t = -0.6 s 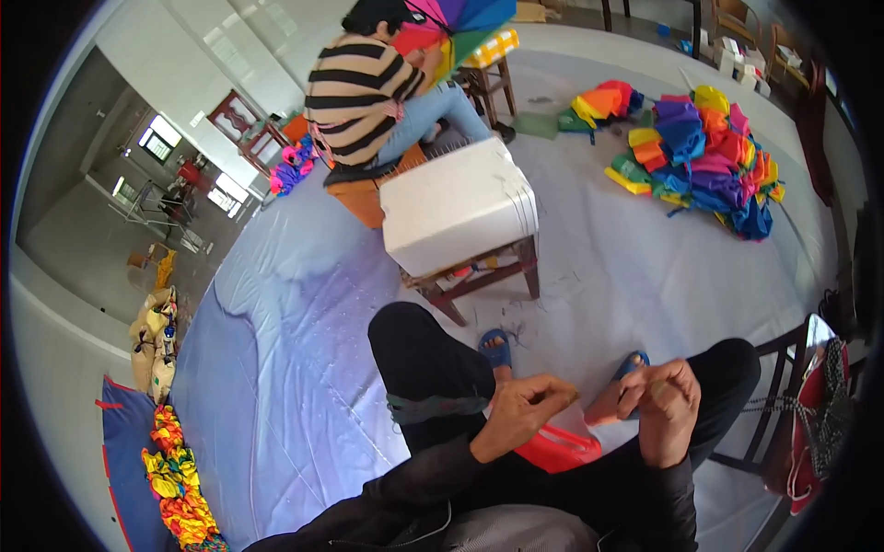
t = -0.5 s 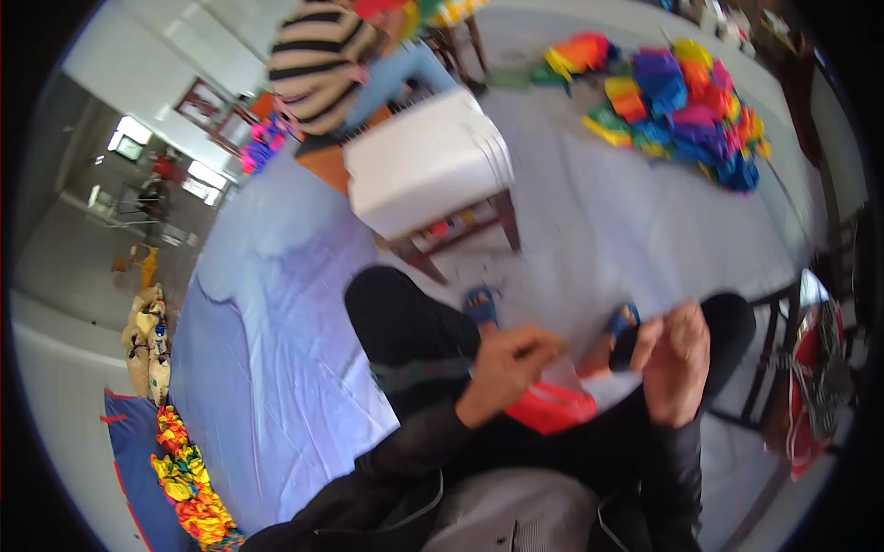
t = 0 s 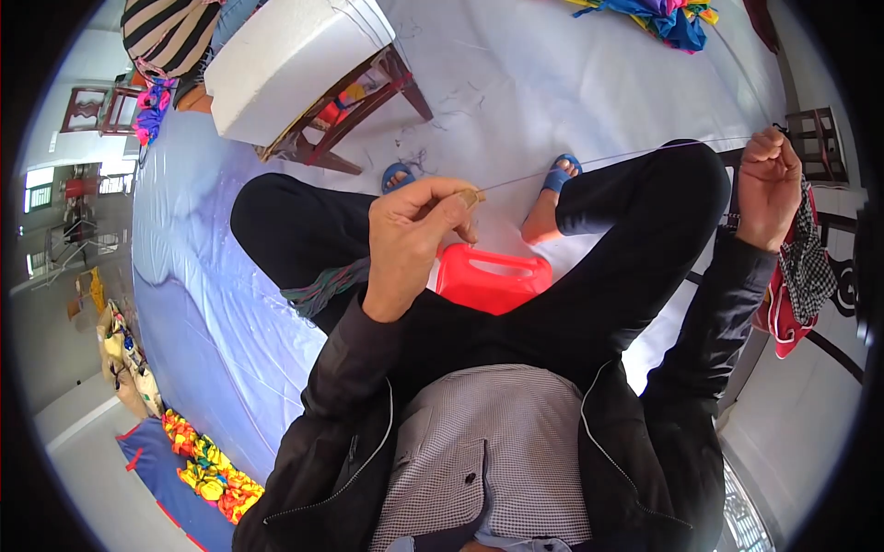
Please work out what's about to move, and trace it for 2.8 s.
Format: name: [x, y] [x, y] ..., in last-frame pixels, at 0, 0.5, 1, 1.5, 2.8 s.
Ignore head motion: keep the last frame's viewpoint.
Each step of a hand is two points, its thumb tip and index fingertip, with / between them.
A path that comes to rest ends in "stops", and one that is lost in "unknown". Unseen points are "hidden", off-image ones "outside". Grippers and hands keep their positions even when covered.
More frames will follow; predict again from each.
needle with thin dark thread: [622, 155] [597, 136] [581, 140] [576, 151] [534, 47]
left hand: [464, 201]/[475, 200] [428, 188]/[445, 189] [408, 197]/[423, 200] [380, 220]/[388, 215] [309, 15]/[309, 12]
right hand: [785, 147]/[780, 145] [777, 136]/[773, 123] [767, 123]/[762, 112] [761, 128]/[756, 123] [703, 132]/[702, 134]

